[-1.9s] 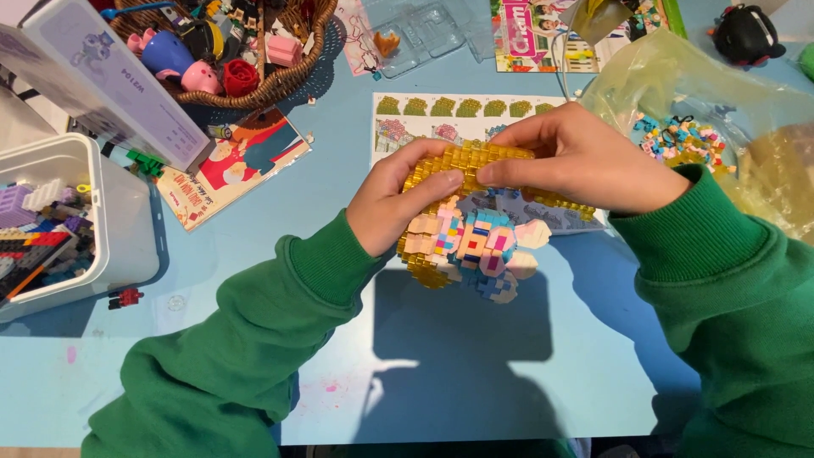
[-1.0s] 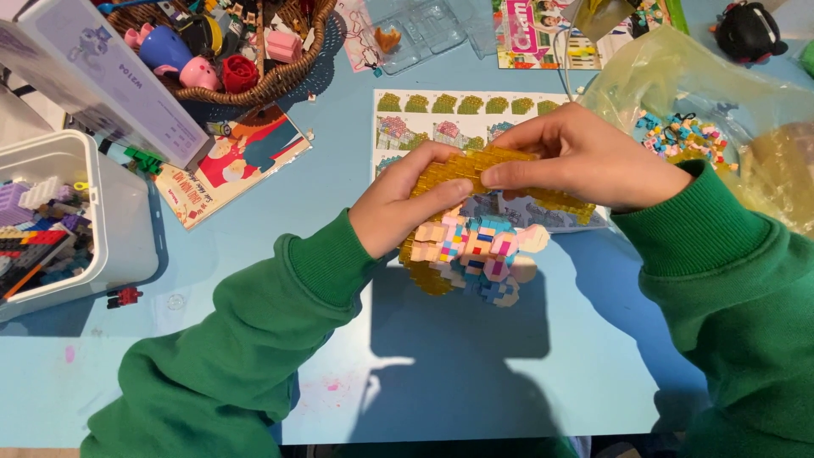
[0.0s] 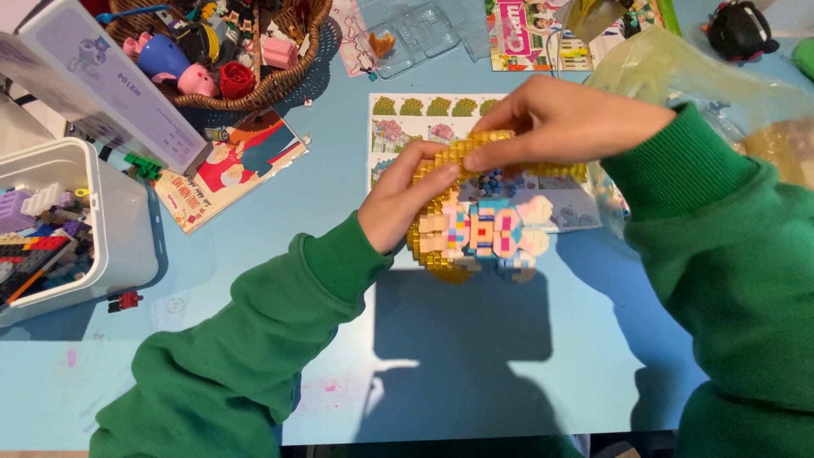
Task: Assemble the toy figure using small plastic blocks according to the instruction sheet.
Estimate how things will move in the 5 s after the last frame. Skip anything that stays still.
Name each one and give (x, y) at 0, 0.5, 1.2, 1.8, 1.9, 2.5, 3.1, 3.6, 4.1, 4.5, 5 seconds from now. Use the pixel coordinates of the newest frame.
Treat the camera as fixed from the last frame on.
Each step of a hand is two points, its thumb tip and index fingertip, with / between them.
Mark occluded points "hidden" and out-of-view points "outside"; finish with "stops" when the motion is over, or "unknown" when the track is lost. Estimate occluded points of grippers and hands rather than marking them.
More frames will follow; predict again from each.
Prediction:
block bunny figure on yellow crescent moon: (480, 214) (390, 67) (428, 78) (431, 81) (431, 80) (440, 88) (424, 101) (449, 176) (464, 201) stops
left hand: (453, 172)/(457, 162) (327, 82)/(334, 57) (394, 117)/(372, 85) (395, 121)/(382, 96) (397, 124)/(382, 98) (395, 135)/(382, 104) (371, 121)/(365, 100) (397, 146)/(399, 124) (431, 172)/(436, 154) (441, 168)/(447, 151) (441, 170)/(449, 152)
right hand: (466, 164)/(469, 172) (511, 58)/(499, 34) (465, 153)/(500, 88) (467, 150)/(502, 90) (468, 151)/(500, 91) (471, 155)/(501, 93) (452, 172)/(483, 117) (551, 85)/(526, 68) (481, 142)/(478, 131) (479, 153)/(476, 135) (487, 152)/(479, 135)

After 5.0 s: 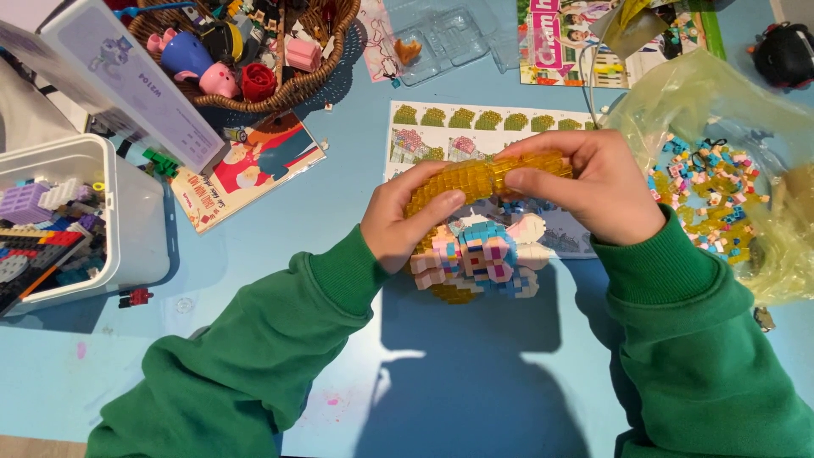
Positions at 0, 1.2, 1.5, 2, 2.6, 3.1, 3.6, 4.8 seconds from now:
block bunny figure on yellow crescent moon: (478, 233) (484, 233) (516, 238) (518, 244) (499, 235) (499, 238) (499, 237) (505, 216)
left hand: (456, 194)/(466, 174) (443, 180)/(461, 175) (464, 193)/(482, 187) (469, 198)/(485, 186) (448, 184)/(464, 172) (451, 184)/(469, 168) (462, 186)/(472, 163) (457, 173)/(466, 149)
right hand: (507, 178)/(499, 158) (561, 115)/(497, 124) (630, 97)/(512, 119) (594, 125)/(512, 140) (530, 172)/(510, 150) (535, 169)/(519, 146) (532, 172)/(514, 154) (655, 92)/(556, 67)

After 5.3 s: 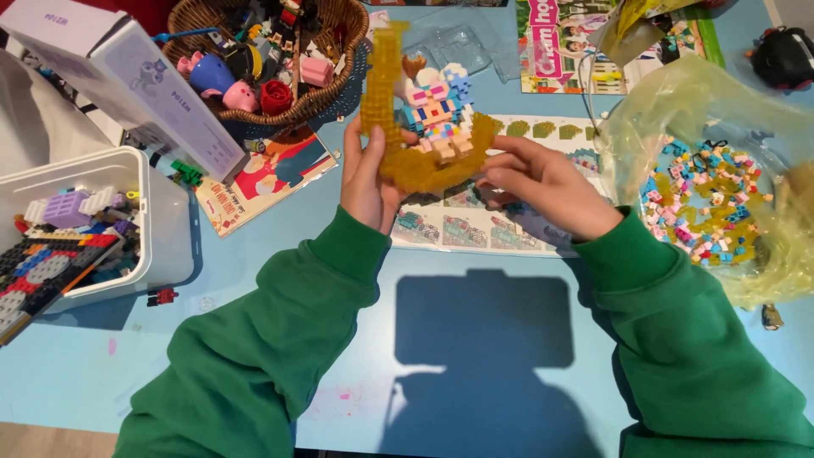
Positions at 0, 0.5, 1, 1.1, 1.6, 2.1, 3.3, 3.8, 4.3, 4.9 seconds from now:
block bunny figure on yellow crescent moon: (426, 121) (438, 117) (437, 117) (438, 120) (433, 145) (472, 204) (482, 227) (491, 239) (496, 246) (483, 228)
left hand: (376, 126)/(376, 108) (394, 137)/(386, 112) (379, 140)/(374, 117) (379, 137)/(374, 115) (372, 162)/(367, 144) (435, 201)/(429, 174) (396, 190)/(430, 175) (422, 187)/(444, 185) (475, 193)/(467, 180) (453, 182)/(454, 167)
right hand: (495, 169)/(490, 141) (489, 165)/(485, 139) (473, 186)/(491, 147) (469, 190)/(488, 152) (496, 202)/(505, 162) (497, 160)/(496, 93) (467, 189)/(453, 172) (468, 198)/(466, 192) (469, 159)/(467, 186) (513, 167)/(499, 159)

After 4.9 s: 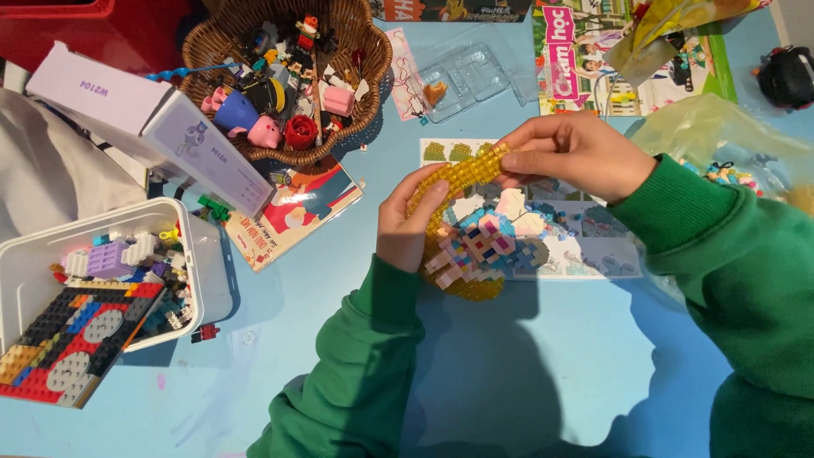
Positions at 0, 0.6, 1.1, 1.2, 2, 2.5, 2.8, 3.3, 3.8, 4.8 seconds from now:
block bunny figure on yellow crescent moon: (477, 232) (482, 207) (452, 142) (459, 136) (464, 131) (488, 200) (489, 218) (483, 227) (482, 209) (474, 215)
left hand: (444, 182)/(445, 165) (430, 170)/(428, 147) (377, 154)/(381, 120) (385, 154)/(392, 121) (420, 164)/(420, 135) (436, 183)/(444, 163) (455, 188)/(458, 150) (456, 192)/(462, 163) (454, 190)/(452, 153) (466, 193)/(458, 157)
right hand: (509, 167)/(493, 157) (526, 125)/(497, 110) (489, 193)/(476, 181) (495, 191)/(483, 179) (491, 192)/(480, 177) (562, 156)/(544, 126) (525, 175)/(513, 175) (517, 186)/(509, 193) (519, 175)/(513, 155) (502, 192)/(501, 164)

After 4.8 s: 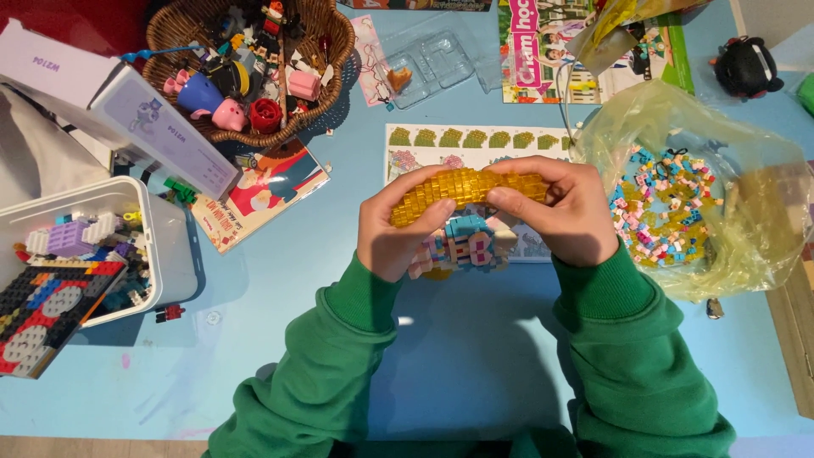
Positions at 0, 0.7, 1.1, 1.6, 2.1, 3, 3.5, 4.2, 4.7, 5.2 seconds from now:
block bunny figure on yellow crescent moon: (463, 223) (461, 222) (463, 217) (463, 252) (465, 265) (421, 153) (459, 134) (468, 141) (466, 147) (461, 153)
left hand: (455, 201)/(447, 164) (450, 200)/(443, 167) (450, 206)/(434, 168) (420, 195)/(441, 190) (429, 203)/(445, 215) (331, 154)/(375, 140) (399, 167)/(395, 147) (411, 175)/(404, 149) (422, 187)/(401, 151) (411, 171)/(405, 157)
right hand: (491, 200)/(491, 171) (492, 194)/(493, 165) (480, 217)/(476, 173) (473, 238)/(461, 210) (467, 237)/(455, 216) (468, 207)/(470, 177) (511, 183)/(508, 149) (516, 180)/(516, 146) (515, 181)/(514, 144) (515, 186)/(514, 152)

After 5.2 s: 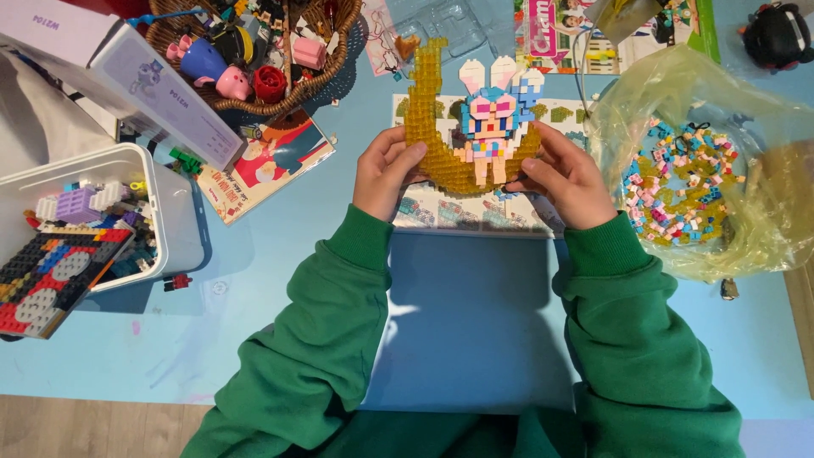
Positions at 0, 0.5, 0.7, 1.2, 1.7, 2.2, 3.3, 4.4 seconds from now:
block bunny figure on yellow crescent moon: (474, 129) (471, 135) (468, 141) (483, 167) (491, 178) (507, 184) (509, 196) (509, 199)
left hand: (423, 147)/(416, 133) (413, 142)/(413, 134) (419, 139)/(417, 128) (439, 153)/(439, 146) (447, 155)/(446, 152) (458, 163)/(465, 158) (461, 173)/(462, 160) (460, 175)/(460, 161)
right hand: (530, 164)/(529, 128) (525, 170)/(522, 133) (523, 182)/(518, 154) (541, 192)/(527, 192) (531, 124)/(529, 86) (479, 133)/(462, 131) (487, 149)/(474, 149) (477, 149)/(473, 151)

